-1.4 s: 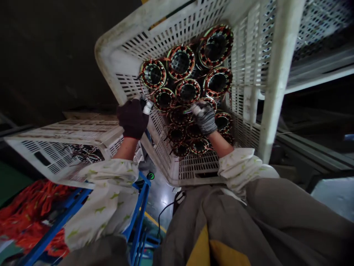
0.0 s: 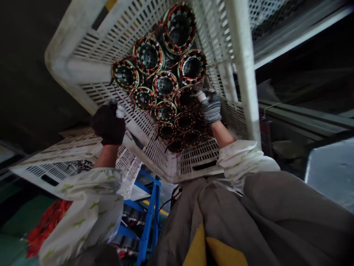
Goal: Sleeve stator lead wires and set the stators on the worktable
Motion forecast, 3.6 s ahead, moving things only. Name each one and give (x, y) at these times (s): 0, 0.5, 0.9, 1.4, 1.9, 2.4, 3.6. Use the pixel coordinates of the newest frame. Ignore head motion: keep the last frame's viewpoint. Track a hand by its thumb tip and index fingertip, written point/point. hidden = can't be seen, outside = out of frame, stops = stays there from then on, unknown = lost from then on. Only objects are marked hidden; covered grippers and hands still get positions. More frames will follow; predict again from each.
black marker pen: (195, 94) (186, 105) (196, 109) (186, 121) (180, 123) (171, 131) (206, 110)
left hand: (118, 107)/(112, 108) (116, 106)/(111, 106) (116, 105)/(110, 104) (131, 121)/(127, 124) (133, 122)/(128, 123) (135, 122)/(133, 123) (131, 122)/(126, 125)
right hand: (197, 91)/(196, 94) (186, 102)/(187, 102) (196, 104)/(193, 107) (185, 123)/(185, 120) (179, 121)/(179, 121) (170, 132)/(170, 130) (204, 109)/(205, 110)

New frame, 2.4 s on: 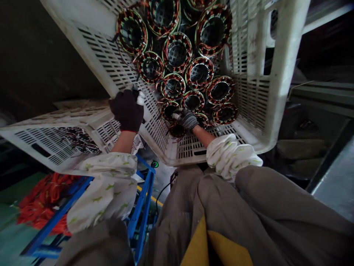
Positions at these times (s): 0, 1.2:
black marker pen: (174, 115) (216, 93)
left hand: (136, 94)/(133, 96) (132, 92)/(126, 97)
right hand: (173, 116)/(172, 113) (214, 92)/(215, 93)

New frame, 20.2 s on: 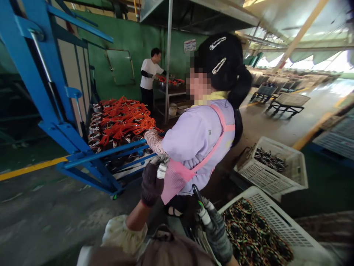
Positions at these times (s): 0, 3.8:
left hand: (161, 170)/(163, 160) outside
right hand: (201, 209)/(196, 204) outside

